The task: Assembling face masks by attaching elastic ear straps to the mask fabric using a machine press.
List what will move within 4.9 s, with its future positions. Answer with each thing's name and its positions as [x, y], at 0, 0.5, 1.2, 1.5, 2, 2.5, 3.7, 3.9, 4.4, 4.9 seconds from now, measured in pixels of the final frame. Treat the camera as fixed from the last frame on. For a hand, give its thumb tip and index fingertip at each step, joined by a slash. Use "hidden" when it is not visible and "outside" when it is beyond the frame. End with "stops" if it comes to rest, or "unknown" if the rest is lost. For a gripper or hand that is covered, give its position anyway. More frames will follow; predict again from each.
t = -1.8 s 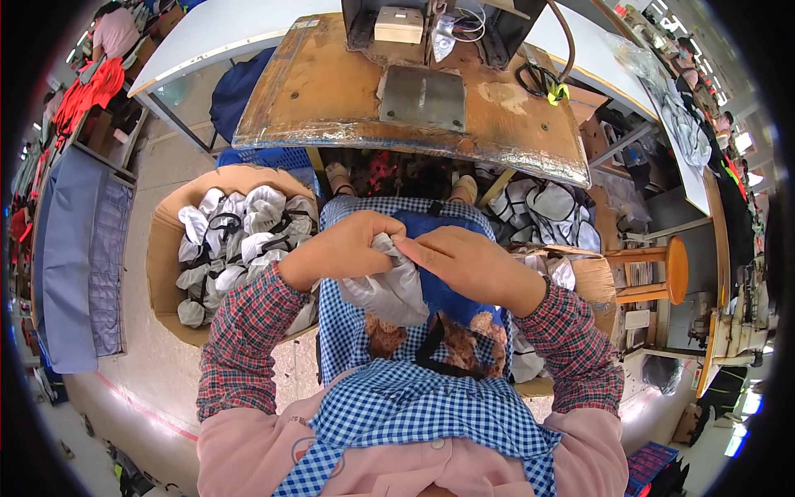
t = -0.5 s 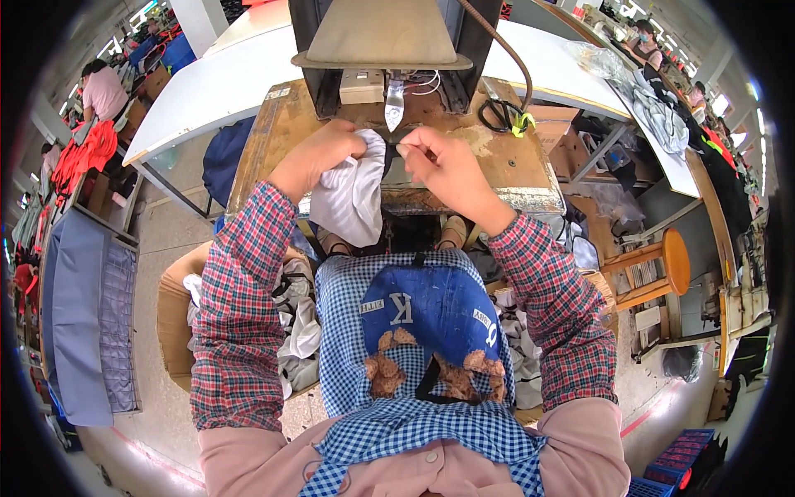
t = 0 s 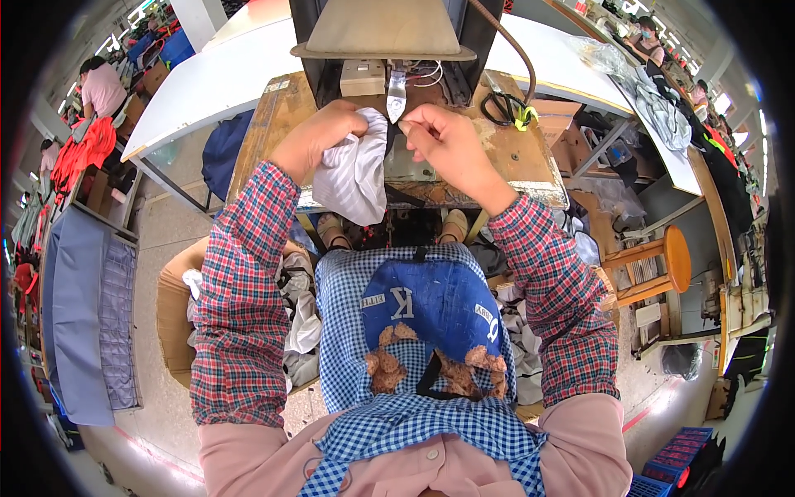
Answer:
white fabric mask with black strap: [354, 171] [354, 171] [362, 199] [375, 235] [358, 287] [359, 287] [361, 177] [365, 175] stops
left hand: [363, 132]/[375, 129] [361, 132]/[374, 129] [358, 162]/[378, 146] [361, 197]/[365, 166] [363, 245]/[373, 215] [370, 247]/[369, 240] [371, 130]/[379, 133] stops
right hand: [408, 131]/[404, 131] [410, 127]/[404, 127] [402, 149]/[394, 155] [393, 179]/[386, 192] [386, 222]/[384, 234] [393, 230]/[389, 238] [407, 127]/[398, 133] [408, 124]/[399, 129] stops

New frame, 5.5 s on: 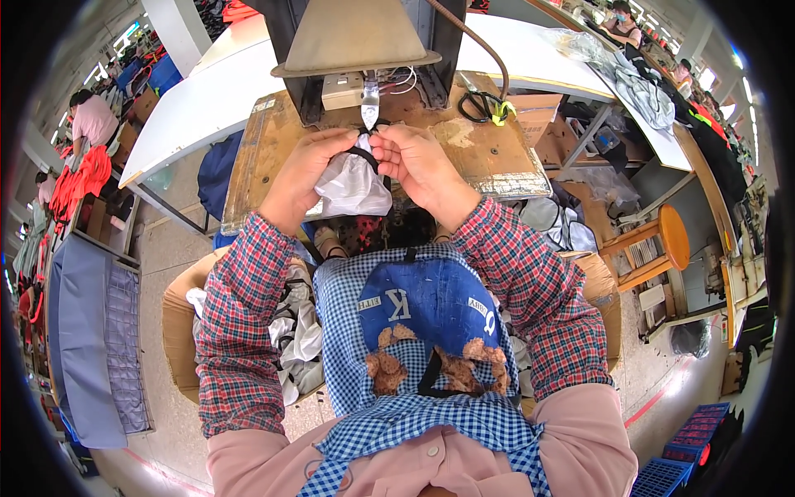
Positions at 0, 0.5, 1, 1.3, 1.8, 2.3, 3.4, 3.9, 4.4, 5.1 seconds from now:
white fabric mask with black strap: [353, 180] [356, 179] [304, 249] [382, 313] hidden hidden hidden hidden hidden hidden
white fabric mask with black strap: hidden hidden hidden hidden hidden hidden [281, 284] [245, 275] [362, 267] [395, 313]
left hand: [352, 133]/[363, 135] [353, 133]/[364, 134] [279, 204]/[295, 203] [378, 277]/[383, 268] [378, 307]/[377, 294] [250, 330]/[235, 324] [299, 305]/[286, 294] [233, 287]/[226, 276] [344, 289]/[339, 277] [415, 322]/[404, 257]
right hand: [384, 126]/[377, 133] [386, 127]/[378, 134] [407, 226]/[414, 220] [413, 266]/[393, 269] [517, 261]/[519, 248] [421, 240]/[417, 219] [470, 242]/[466, 235] [434, 255]/[430, 247] [386, 271]/[387, 264] [398, 266]/[383, 270]

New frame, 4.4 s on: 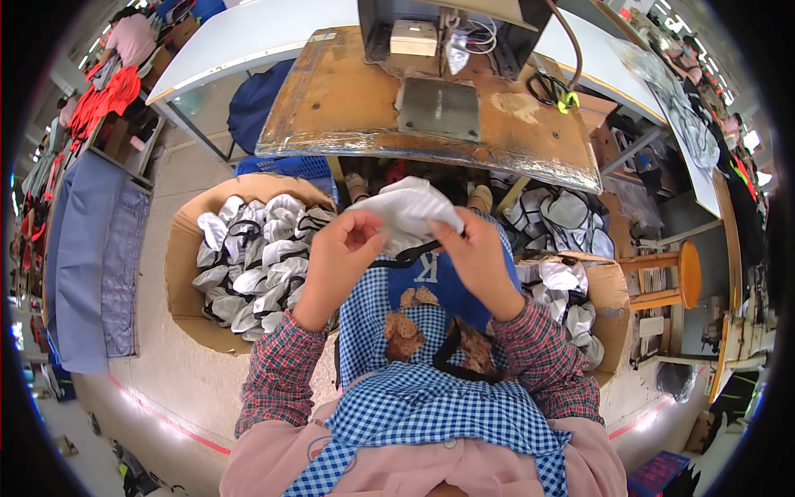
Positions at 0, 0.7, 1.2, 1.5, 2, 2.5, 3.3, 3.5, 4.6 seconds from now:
white fabric mask with black strap: [407, 217] [435, 273] [411, 277] [417, 289] [414, 260] [392, 158] [395, 107] [394, 106] [395, 162]
left hand: [384, 237]/[380, 223] [454, 287]/[459, 216] [440, 277]/[423, 239] [440, 287]/[429, 253] [426, 242]/[433, 228] [410, 124]/[420, 128] [409, 83]/[411, 91] [404, 83]/[407, 89] [410, 140]/[432, 139]
right hand: [433, 226]/[433, 220] [448, 225]/[430, 225] [451, 269]/[428, 241] [453, 270]/[440, 258] [464, 237]/[463, 224] [463, 133]/[466, 135] [460, 82]/[458, 86] [460, 81]/[458, 85] [447, 120]/[431, 131]

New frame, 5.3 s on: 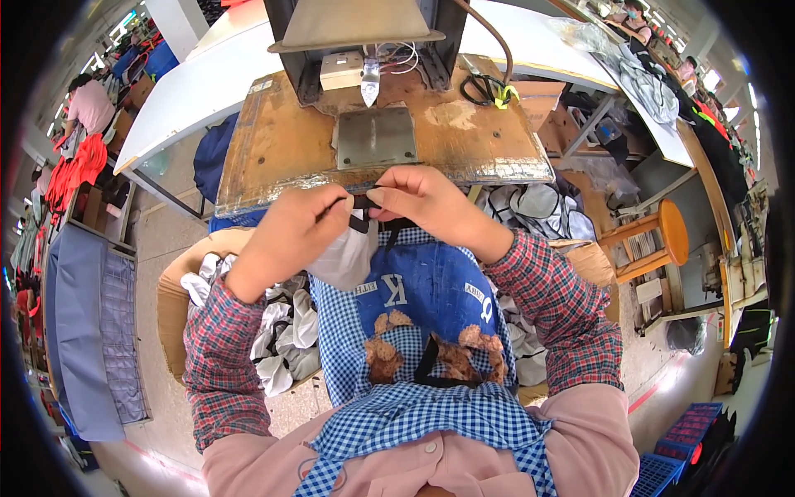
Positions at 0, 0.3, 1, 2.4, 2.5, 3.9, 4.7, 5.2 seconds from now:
white fabric mask with black strap: [347, 250] [342, 248] [342, 178] [350, 166] [349, 166] [347, 168] [354, 167] [504, 246]
left hand: [345, 214]/[346, 207] [356, 199]/[361, 197] [345, 129]/[354, 127] [345, 118]/[352, 114] [345, 118]/[352, 114] [338, 120]/[348, 117] [350, 118]/[359, 116] [368, 245]/[371, 223]
right hand: [374, 192]/[371, 203] [381, 184]/[378, 197] [380, 113]/[374, 127] [382, 102]/[375, 109] [382, 103]/[375, 110] [401, 105]/[394, 114] [464, 189]/[465, 187] [511, 253]/[508, 232]

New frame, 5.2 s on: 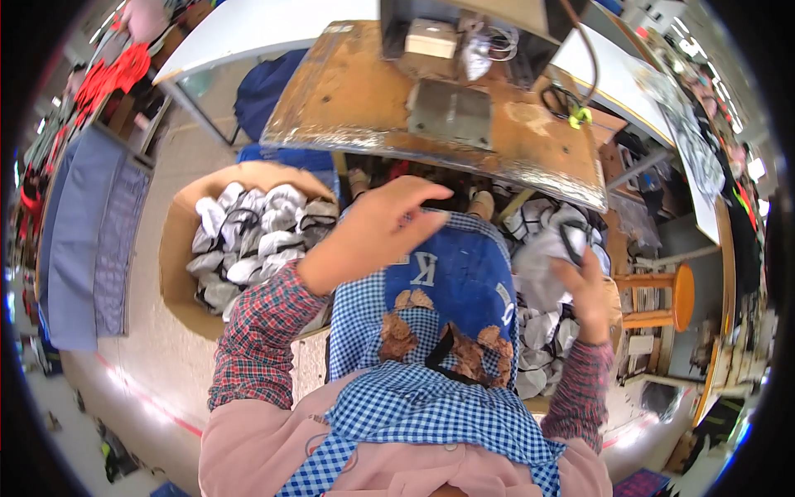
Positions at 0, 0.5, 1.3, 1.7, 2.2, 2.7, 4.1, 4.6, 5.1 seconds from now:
white fabric mask with black strap: hidden hidden [359, 198] [419, 223] [416, 268] [394, 311] [410, 229] [413, 136] [424, 106]
left hand: [433, 217]/[440, 196] [281, 245]/[271, 240] [337, 205]/[324, 199] [427, 257]/[413, 239] [429, 291]/[434, 239] [426, 307]/[408, 281] [425, 206]/[429, 195] [433, 114]/[440, 112] [443, 81]/[439, 91]
right hand: [554, 268]/[555, 246] [548, 272]/[555, 254] [429, 246]/[428, 239] [432, 240]/[431, 237] [439, 271]/[435, 271] [440, 282]/[431, 269] [472, 214]/[475, 207] [475, 133]/[476, 127] [476, 99]/[475, 98]

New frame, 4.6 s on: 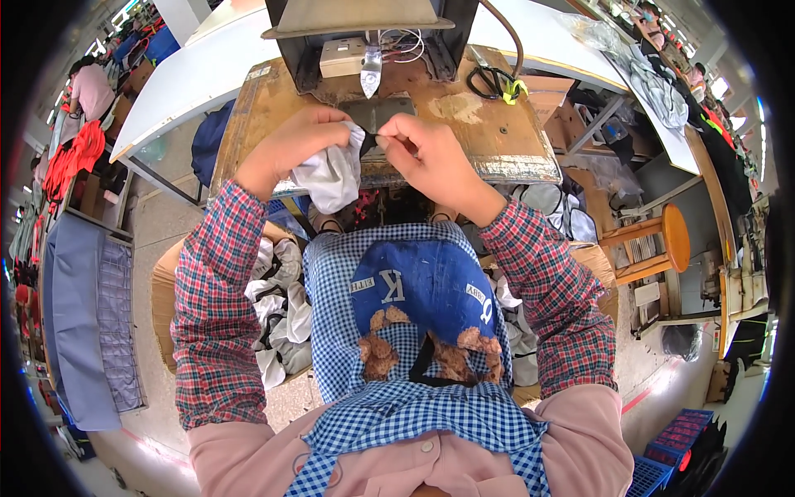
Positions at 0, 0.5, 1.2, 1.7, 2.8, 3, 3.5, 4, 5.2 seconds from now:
white fabric mask with black strap: [332, 169] [335, 135] [331, 133] [331, 134] [344, 212] [342, 221] [355, 219] [362, 159] [368, 150]
left hand: [345, 141]/[356, 134] [346, 105]/[347, 116] [341, 105]/[347, 114] [342, 109]/[358, 100] [350, 209]/[343, 178] [341, 207]/[340, 191] [348, 186]/[348, 180] [355, 116]/[358, 116] [353, 105]/[360, 108]
right hand: [388, 148]/[388, 141] [383, 112]/[384, 110] [381, 107]/[381, 104] [383, 102]/[381, 104] [360, 186]/[361, 192] [369, 186]/[368, 191] [380, 167]/[383, 176] [384, 106]/[381, 122] [384, 96]/[383, 109]

